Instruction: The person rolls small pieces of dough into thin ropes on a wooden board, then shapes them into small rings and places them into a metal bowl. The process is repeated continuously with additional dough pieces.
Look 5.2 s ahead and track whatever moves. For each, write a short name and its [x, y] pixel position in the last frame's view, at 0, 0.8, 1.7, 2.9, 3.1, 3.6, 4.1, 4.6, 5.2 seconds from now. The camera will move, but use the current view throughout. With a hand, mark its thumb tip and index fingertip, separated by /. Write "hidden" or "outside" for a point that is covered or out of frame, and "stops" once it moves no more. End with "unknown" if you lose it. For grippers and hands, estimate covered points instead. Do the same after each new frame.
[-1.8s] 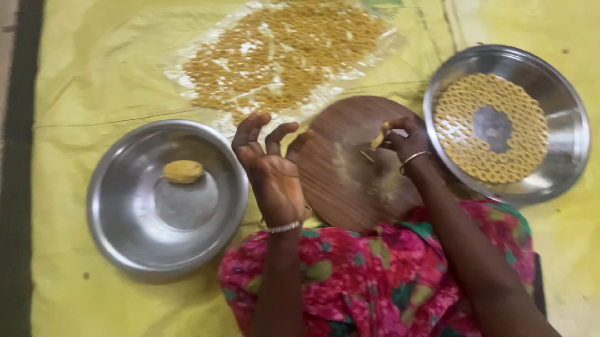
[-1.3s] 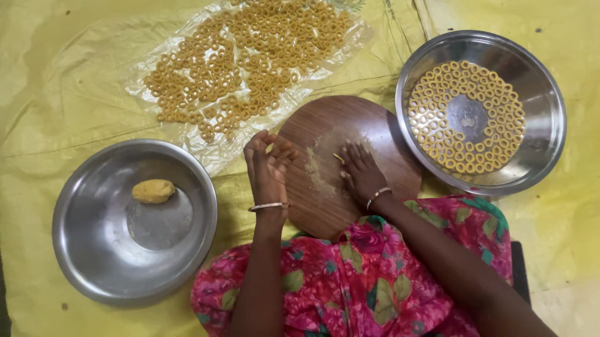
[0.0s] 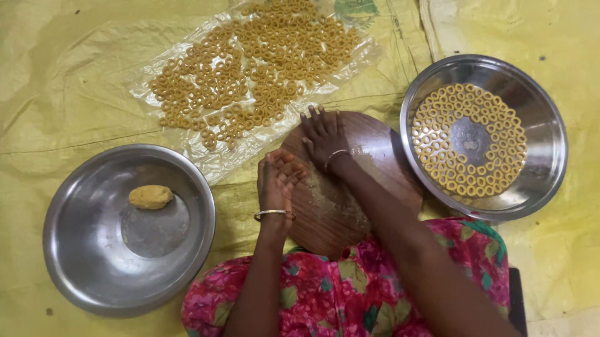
small piece of yellow dough: hidden [358, 165] hidden hidden hidden [339, 177] [334, 148] [352, 181] [351, 170]
left hand: [266, 157]/[280, 151] [408, 248]/[410, 232] [380, 236]/[374, 226] [320, 211]/[305, 196] [320, 211]/[306, 198] [321, 210]/[310, 197] [319, 207]/[309, 192] [317, 209]/[308, 197] [320, 205]/[305, 192]
right hand: [305, 143]/[303, 117] [367, 161]/[368, 158] [341, 190]/[341, 160] [318, 147]/[317, 121] [314, 128]/[319, 102] [343, 189]/[337, 164] [334, 138]/[343, 112] [353, 205]/[349, 177] [327, 195]/[321, 169]

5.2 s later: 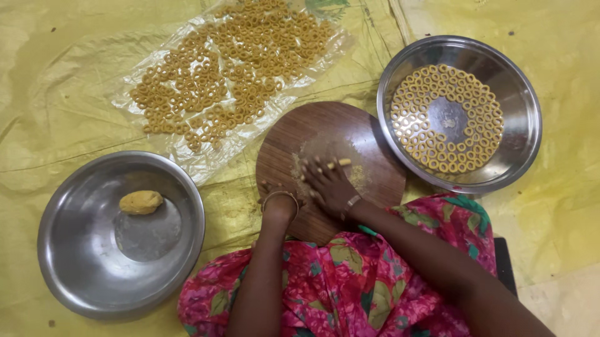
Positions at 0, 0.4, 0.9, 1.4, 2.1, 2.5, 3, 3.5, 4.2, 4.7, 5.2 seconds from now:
small piece of yellow dough: [333, 165] [318, 155] [338, 171] [324, 141] [344, 157] [333, 149] [333, 150] [331, 168] [341, 176] [326, 152] [332, 155]
right hand: [311, 191]/[304, 166] [320, 160]/[315, 134] [340, 193]/[343, 162] [326, 132]/[332, 107] [312, 164]/[312, 136] [300, 158]/[304, 129] [297, 160]/[294, 135] [302, 194]/[294, 176] [305, 184]/[303, 180] [341, 152]/[343, 144] [342, 176]/[346, 162]

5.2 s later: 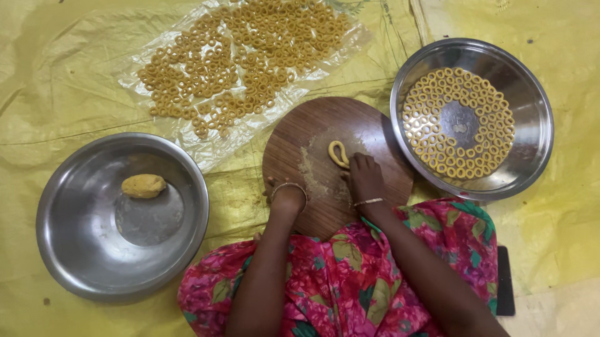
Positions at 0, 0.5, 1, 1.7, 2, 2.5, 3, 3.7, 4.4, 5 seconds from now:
small piece of yellow dough: [337, 154] [328, 164] [316, 157] [325, 155] [328, 169] [320, 144] [338, 163] [333, 148] [342, 154] [329, 149]
right hand: [346, 176]/[351, 162] [346, 163]/[337, 153] [309, 163]/[316, 131] [308, 173]/[298, 151] [339, 183]/[335, 159] [318, 143]/[329, 112] [341, 194]/[341, 164] [300, 176]/[297, 148] [352, 149]/[354, 141] [325, 149]/[333, 122]

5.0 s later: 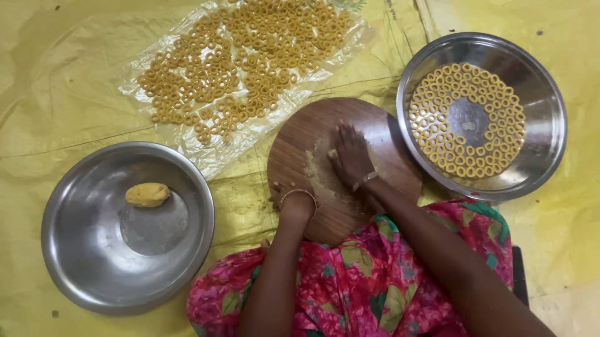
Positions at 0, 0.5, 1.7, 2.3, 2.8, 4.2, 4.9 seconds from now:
small piece of yellow dough: [334, 154] hidden [340, 172] hidden hidden hidden hidden
right hand: [329, 153]/[337, 125] [308, 163]/[312, 132] [323, 190]/[318, 170] [360, 170]/[357, 152] [331, 128]/[338, 100] [340, 173]/[334, 166] [313, 128]/[316, 99]

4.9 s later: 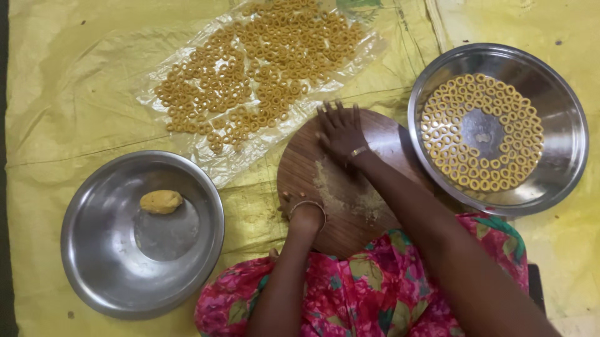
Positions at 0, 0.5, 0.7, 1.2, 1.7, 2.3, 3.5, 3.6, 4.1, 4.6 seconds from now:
small piece of yellow dough: hidden [349, 176] [347, 170] [340, 156] [352, 160] hidden [348, 168] [354, 176] stops
right hand: [319, 136]/[323, 108] [347, 210]/[344, 178] [337, 194]/[338, 162] [306, 167]/[313, 136] [355, 160]/[354, 151] [314, 141]/[321, 110] [347, 181]/[353, 150] [360, 200]/[362, 168] [328, 143]/[337, 113] [345, 203]/[339, 177]

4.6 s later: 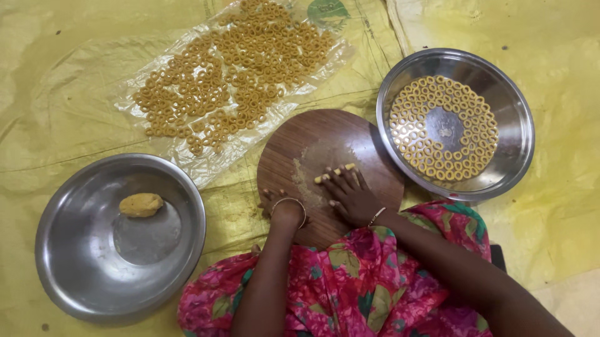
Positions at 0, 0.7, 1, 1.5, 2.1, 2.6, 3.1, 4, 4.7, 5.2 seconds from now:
small piece of yellow dough: [335, 173] [329, 152] [331, 173] [318, 145] [324, 152] [332, 160] [337, 147] [329, 149] [330, 171] [317, 143]
right hand: [330, 200]/[323, 175] [298, 165]/[296, 139] [319, 201]/[310, 178] [302, 138]/[302, 113] [327, 153]/[329, 128] [338, 169]/[346, 139] [310, 158]/[312, 130] [294, 170]/[292, 143] [317, 200]/[313, 174] [298, 135]/[304, 109]

